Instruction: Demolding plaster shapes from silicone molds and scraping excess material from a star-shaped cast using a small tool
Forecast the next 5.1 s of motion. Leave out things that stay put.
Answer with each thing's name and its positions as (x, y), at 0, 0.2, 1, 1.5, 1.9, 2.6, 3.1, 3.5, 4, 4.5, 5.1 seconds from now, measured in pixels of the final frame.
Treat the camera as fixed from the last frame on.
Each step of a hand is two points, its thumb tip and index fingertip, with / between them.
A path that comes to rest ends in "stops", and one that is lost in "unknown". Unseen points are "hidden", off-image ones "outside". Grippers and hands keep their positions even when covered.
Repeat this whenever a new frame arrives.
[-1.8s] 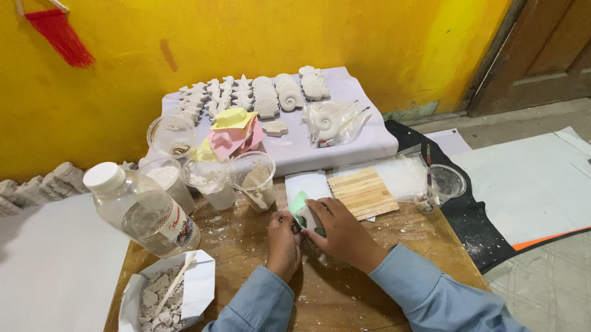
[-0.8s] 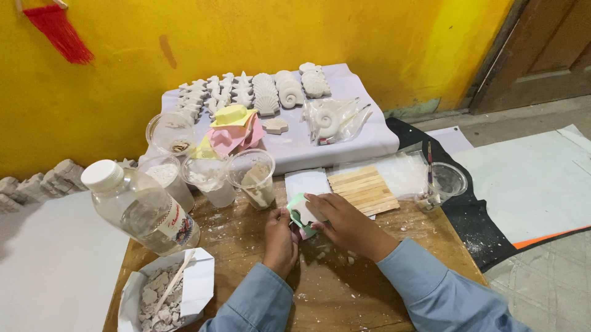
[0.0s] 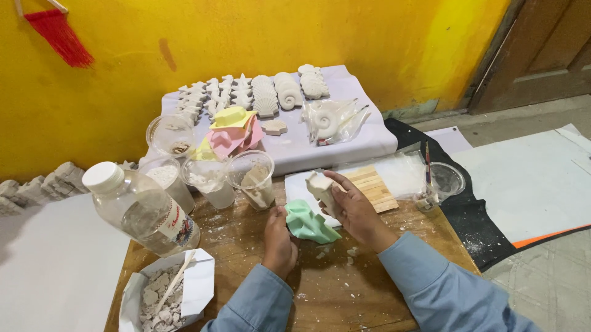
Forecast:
green silicone mold: (307, 223) (306, 229) (305, 237) (301, 226) (302, 222) (300, 224) (305, 218) (317, 207) (323, 203) (322, 202) (324, 191)
white plaster dolphin cast: (322, 192) (327, 187) (317, 203) (323, 209) stops
left hand: (280, 206)/(289, 207) (281, 204)/(292, 209) (288, 214)/(295, 207) (275, 202)/(281, 200) (280, 199)/(284, 199) (278, 199)/(279, 201) (280, 199)/(281, 200) (305, 214)/(298, 195) (319, 221)/(303, 197) (316, 217)/(302, 202) (305, 209)/(291, 195)
right hand: (335, 188)/(327, 174) (341, 181)/(329, 173) (315, 213)/(309, 185) (336, 189)/(333, 196) (325, 257)/(308, 239) (327, 234)/(312, 221) (312, 223)/(322, 180) (319, 213)/(329, 177) (327, 206)/(333, 192) (326, 210)/(333, 189) (337, 195)/(337, 192)

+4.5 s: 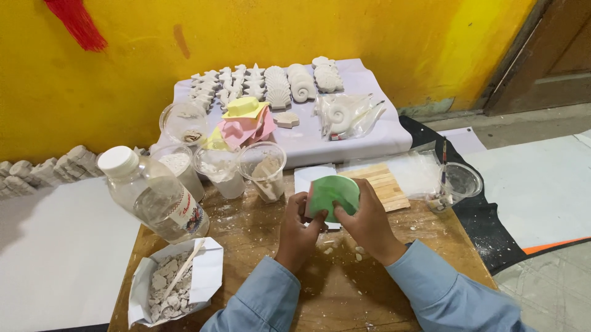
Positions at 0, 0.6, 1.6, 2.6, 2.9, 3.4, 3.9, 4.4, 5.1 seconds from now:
green silicone mold: (332, 197) (336, 186) (351, 171) (251, 124) (254, 126) (258, 128) stops
white plaster dolphin cast: (331, 205) (331, 205) (331, 205) (331, 205) (331, 205) (316, 201) (318, 201) (327, 191) (287, 321)
left hand: (326, 212)/(312, 196) (315, 204)/(302, 189) (325, 214)/(333, 220) (308, 206)/(314, 220) (300, 203)/(311, 216) (290, 200)/(308, 212) (294, 198)/(300, 195) (300, 196)/(302, 189) (273, 313)/(281, 303)
right hand: (336, 205)/(344, 184) (349, 191)/(349, 188) (356, 184)/(363, 173) (270, 133)/(250, 134) (271, 143)/(261, 144) (312, 199)/(314, 174) (315, 216)/(309, 189) (324, 202)/(325, 170) (283, 256)/(273, 257)

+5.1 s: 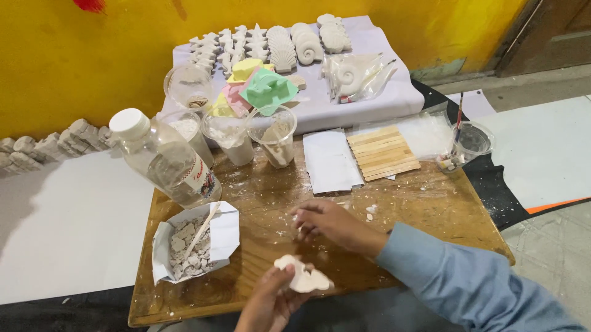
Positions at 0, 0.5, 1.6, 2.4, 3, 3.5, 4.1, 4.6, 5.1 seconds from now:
white plaster dolphin cast: (303, 276) (293, 317) (294, 161) (300, 171) (308, 174) (297, 165) (303, 171) stops
white paper box of plaster scraps: (194, 243) (201, 241) (314, 235) (321, 230) stops
small wooden scraping stick: (201, 231) (201, 231) (308, 224) (342, 191) (337, 195) (356, 192) (333, 199) (342, 201) (355, 171)
left hand: (291, 268)/(297, 259) (290, 316)/(300, 302) (285, 154)/(287, 147) (309, 180)/(293, 159) (313, 182)/(299, 161) (291, 168)/(281, 154) (310, 177)/(295, 158) (311, 180)/(297, 161) (301, 173)/(293, 157)
right hand: (299, 216)/(289, 217) (247, 227)/(248, 232) (322, 211)/(319, 214) (325, 185)/(323, 166) (327, 184)/(326, 180) (333, 175)/(329, 168) (325, 179)/(322, 174) (326, 179)/(321, 176) (322, 179)/(322, 153)

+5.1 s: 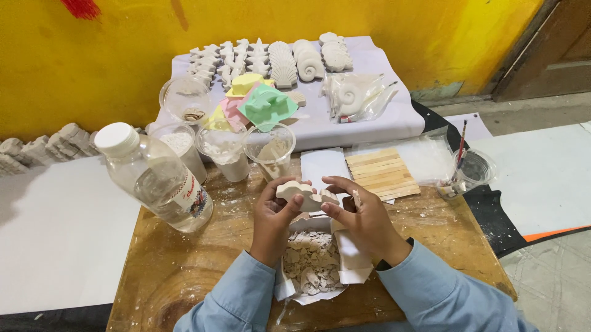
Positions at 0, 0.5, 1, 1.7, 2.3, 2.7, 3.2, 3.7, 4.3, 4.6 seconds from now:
white plaster dolphin cast: (306, 196) (311, 196) (299, 191) (307, 210) stops
small wooden scraping stick: (356, 199) (364, 181) (359, 180) (331, 191) (331, 190) (327, 191) stops
left hand: (300, 196)/(292, 179) (320, 224)/(303, 172) (271, 183)/(284, 171) (290, 190)/(317, 180) (293, 192)/(318, 186) (293, 192)/(316, 188) stops
right hand: (321, 205)/(322, 177) (336, 193)/(322, 183) (370, 184)/(346, 179) (339, 199)/(335, 187) (340, 196)/(336, 189) (340, 196)/(337, 193) (336, 197)/(333, 196) stops

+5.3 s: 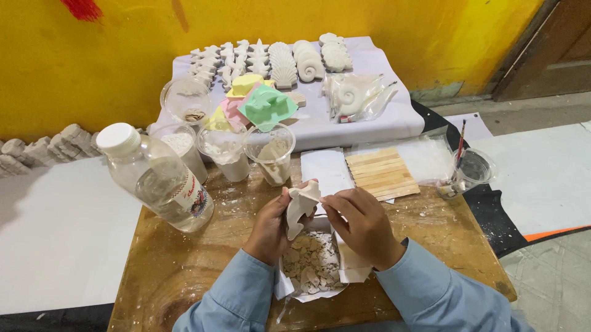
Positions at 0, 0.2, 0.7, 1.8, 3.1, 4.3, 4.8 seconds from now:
white plaster dolphin cast: (301, 207) (304, 207) (304, 206) (308, 204) (313, 205) (310, 204) (306, 202)
small wooden scraping stick: (313, 198) (316, 195) (309, 202) (308, 205) (314, 204) (309, 204) (299, 219)
right hand: (325, 204)/(323, 202) (329, 201)/(327, 199) (322, 210)/(323, 205) (322, 212)/(321, 207) (323, 215)/(322, 207) (325, 209)/(323, 208) (315, 220)/(315, 218)

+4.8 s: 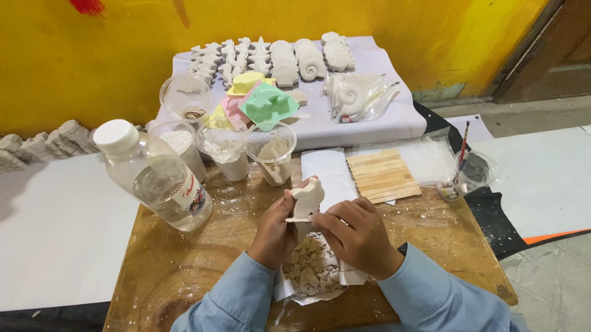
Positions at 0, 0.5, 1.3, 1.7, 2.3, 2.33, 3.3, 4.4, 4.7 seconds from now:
white plaster dolphin cast: (307, 202) (302, 200) (295, 199) (295, 197) (298, 197) (298, 197) (301, 201) (311, 202) (311, 202)
small wooden scraping stick: (300, 219) (294, 226) (291, 230) (296, 221) (299, 219) (296, 223) (306, 209) (321, 188) (321, 187)
left hand: (288, 189)/(312, 179) (281, 187)/(305, 178) (272, 185)/(304, 198) (274, 185)/(297, 174) (276, 186)/(302, 179) (276, 186)/(302, 178) (281, 187)/(305, 184) (308, 212)/(306, 176) (309, 211)/(306, 175)
right hand: (316, 220)/(316, 219) (313, 225)/(308, 224) (307, 232)/(308, 234) (312, 225)/(310, 221) (314, 223)/(312, 222) (313, 225)/(311, 224) (319, 216)/(317, 213) (342, 197)/(334, 189) (341, 195)/(332, 189)

